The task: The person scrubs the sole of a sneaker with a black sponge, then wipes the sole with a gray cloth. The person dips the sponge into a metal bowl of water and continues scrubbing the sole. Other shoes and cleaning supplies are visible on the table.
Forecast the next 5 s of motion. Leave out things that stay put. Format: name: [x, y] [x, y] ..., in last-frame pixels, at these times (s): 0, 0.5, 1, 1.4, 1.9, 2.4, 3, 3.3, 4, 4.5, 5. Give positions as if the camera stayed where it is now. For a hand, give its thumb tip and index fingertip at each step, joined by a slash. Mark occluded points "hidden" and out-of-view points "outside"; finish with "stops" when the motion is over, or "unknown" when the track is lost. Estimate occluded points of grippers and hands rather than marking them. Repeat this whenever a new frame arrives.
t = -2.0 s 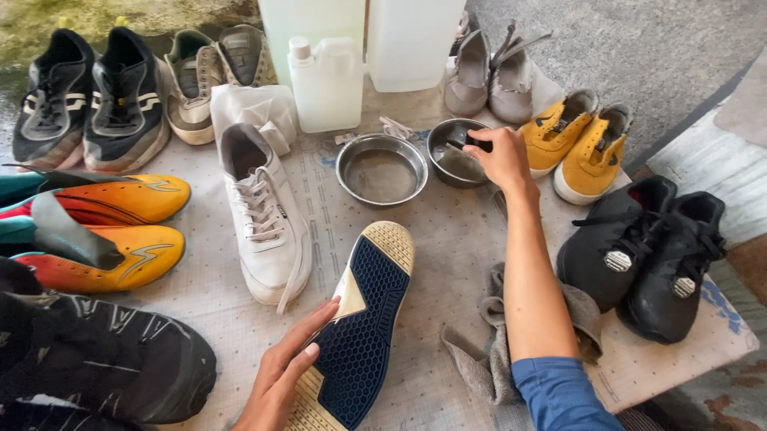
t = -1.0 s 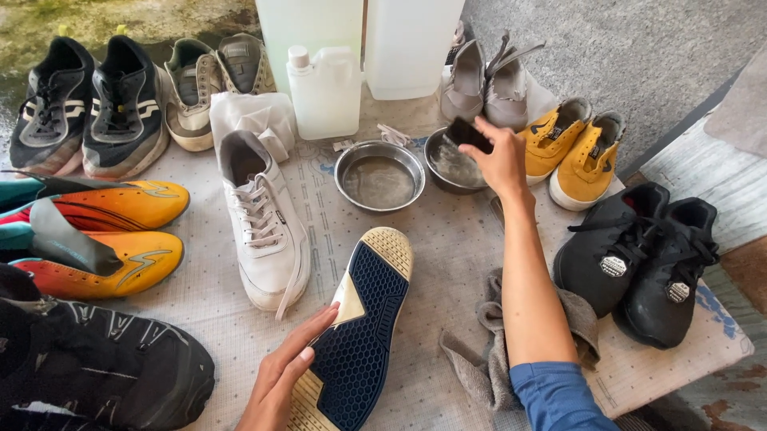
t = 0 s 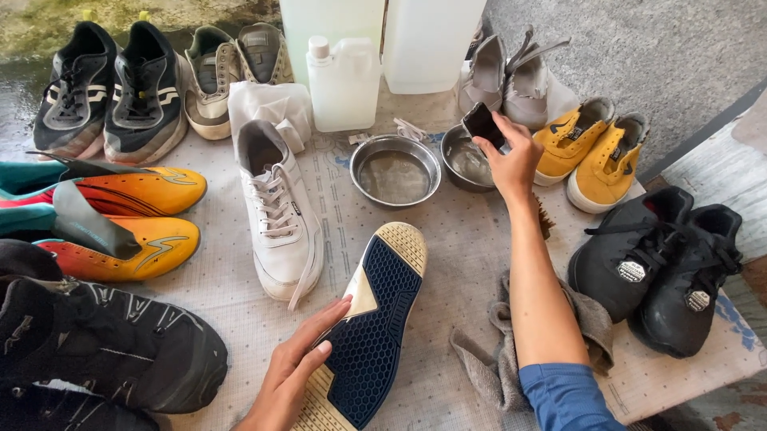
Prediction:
black sponge brush: [484, 126] [485, 125] [484, 125] [484, 127] [482, 127] [482, 127] [481, 128] [482, 128] [509, 90] [509, 98] [478, 133]
left hand: [328, 340]/[349, 302] [330, 339]/[351, 300] [335, 342]/[350, 302] [335, 343]/[350, 301] [337, 345]/[350, 302] [334, 344]/[341, 292] [333, 340]/[320, 279] [334, 344]/[348, 301] [335, 342]/[331, 284] [335, 342]/[343, 296] [337, 345]/[349, 306]
right hand: [474, 138]/[495, 111] [474, 138]/[495, 113] [474, 137]/[495, 112] [473, 137]/[495, 114] [473, 136]/[495, 114] [473, 136]/[495, 114] [473, 136]/[496, 114] [473, 136]/[496, 114] [506, 104]/[512, 75] [505, 112]/[513, 73] [480, 142]/[474, 115]

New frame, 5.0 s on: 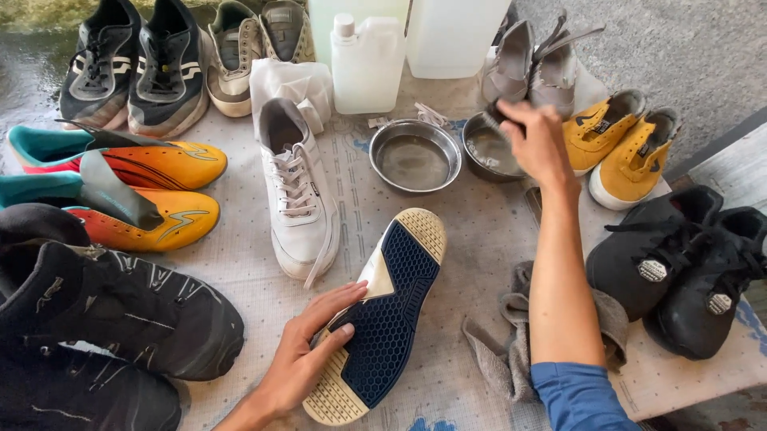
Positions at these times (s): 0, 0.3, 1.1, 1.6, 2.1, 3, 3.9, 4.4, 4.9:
black sponge brush: [502, 121] [508, 111] [511, 108] [528, 77] [517, 81] [508, 117] stops
white sneaker with navy and cream sole: [379, 315] [379, 315] [376, 316] [377, 318] [376, 319] [379, 317] [379, 319] [381, 321] [393, 324]
left hand: [352, 324]/[365, 288] [352, 325]/[365, 288] [349, 325]/[362, 290] [350, 325]/[364, 290] [350, 326]/[364, 290] [351, 326]/[365, 290] [351, 326]/[366, 289] [352, 331]/[363, 286] [369, 350]/[383, 316]
right hand: [504, 130]/[500, 102] [511, 123]/[506, 98] [510, 116]/[512, 92] [535, 91]/[532, 59] [516, 99]/[519, 66] [510, 122]/[503, 98] stops

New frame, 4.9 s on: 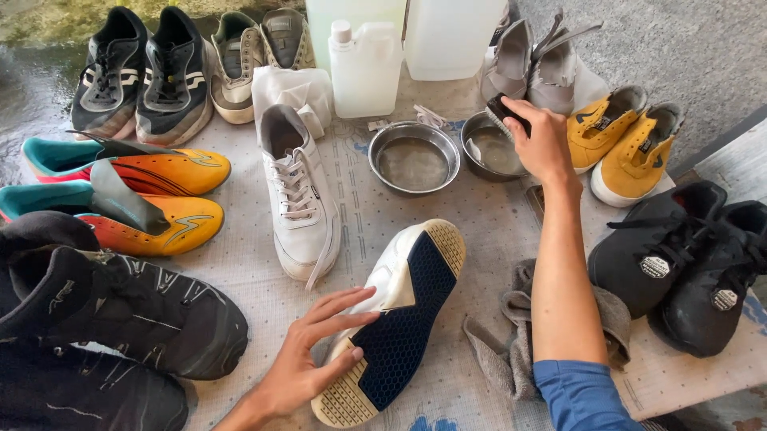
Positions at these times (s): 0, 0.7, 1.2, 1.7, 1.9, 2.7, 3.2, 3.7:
black sponge brush: [507, 116] [521, 112] [518, 124] [520, 118] [518, 119] [501, 123] [541, 82] [539, 82]
white sneaker with navy and cream sole: [391, 321] [372, 318] stops
left hand: [367, 346]/[382, 313] [349, 328]/[362, 313] [355, 331]/[365, 312] stops
right hand: [507, 121]/[503, 96] [535, 102]/[543, 79] [500, 124]/[535, 95] [493, 125]/[538, 97] [489, 129]/[532, 98] [493, 144]/[494, 103] [538, 104]/[526, 94] [535, 95]/[533, 69]

